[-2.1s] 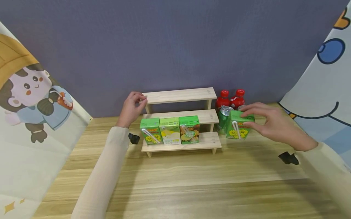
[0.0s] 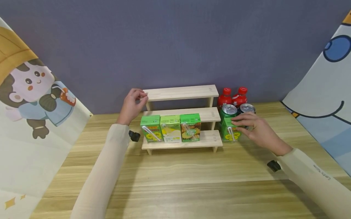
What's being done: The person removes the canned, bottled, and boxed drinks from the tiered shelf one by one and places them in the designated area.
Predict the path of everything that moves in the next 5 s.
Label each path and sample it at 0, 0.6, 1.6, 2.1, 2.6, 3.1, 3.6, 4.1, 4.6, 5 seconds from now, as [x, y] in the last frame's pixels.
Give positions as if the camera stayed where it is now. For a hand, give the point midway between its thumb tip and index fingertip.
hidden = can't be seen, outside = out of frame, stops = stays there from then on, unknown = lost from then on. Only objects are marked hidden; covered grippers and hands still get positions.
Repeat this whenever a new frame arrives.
green and brown drink carton: [190, 128] [190, 128] [190, 128] [190, 128] [191, 128] [201, 119] [229, 107] [257, 110] [268, 122] [262, 131]
right hand: [237, 128] [238, 125] [202, 124] [193, 125] [194, 126] [205, 117] [235, 102] [266, 104] [277, 118] [268, 128]

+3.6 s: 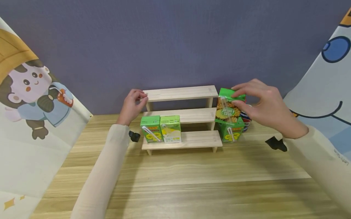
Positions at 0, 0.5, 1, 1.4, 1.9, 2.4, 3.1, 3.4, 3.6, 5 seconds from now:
green and brown drink carton: [229, 107] [258, 110] [269, 123] [263, 131] [259, 134] [254, 131] [252, 130] [253, 130] [254, 126] [254, 126]
right hand: [236, 102] [266, 104] [277, 118] [268, 129] [264, 131] [262, 129] [259, 128] [256, 125] [252, 123] [184, 128]

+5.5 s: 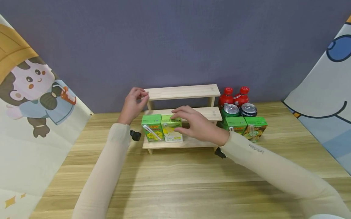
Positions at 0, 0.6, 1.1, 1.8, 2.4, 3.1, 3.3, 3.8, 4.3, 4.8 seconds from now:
pale yellow-green drink carton: [172, 128] [172, 128] [180, 125] [220, 128] [242, 145] [242, 144] [242, 144] [239, 142] [237, 140] [237, 139]
right hand: [174, 126] [174, 125] [183, 123] [227, 128] [250, 145] [250, 143] [251, 143] [250, 142] [247, 138] [246, 135]

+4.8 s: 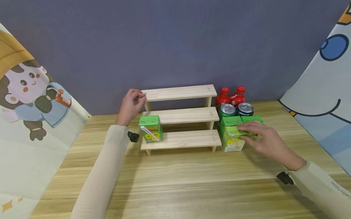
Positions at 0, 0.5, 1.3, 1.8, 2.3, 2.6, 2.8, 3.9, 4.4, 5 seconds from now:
green chrysanthemum tea carton: [151, 129] [151, 129] [151, 129] [151, 129] [151, 130] [151, 129] [151, 129] [179, 120] [216, 112] [272, 133]
right hand: [243, 135] [235, 129] [187, 127] [161, 132] [150, 128] [152, 128] [153, 129] [185, 119] [226, 110] [285, 134]

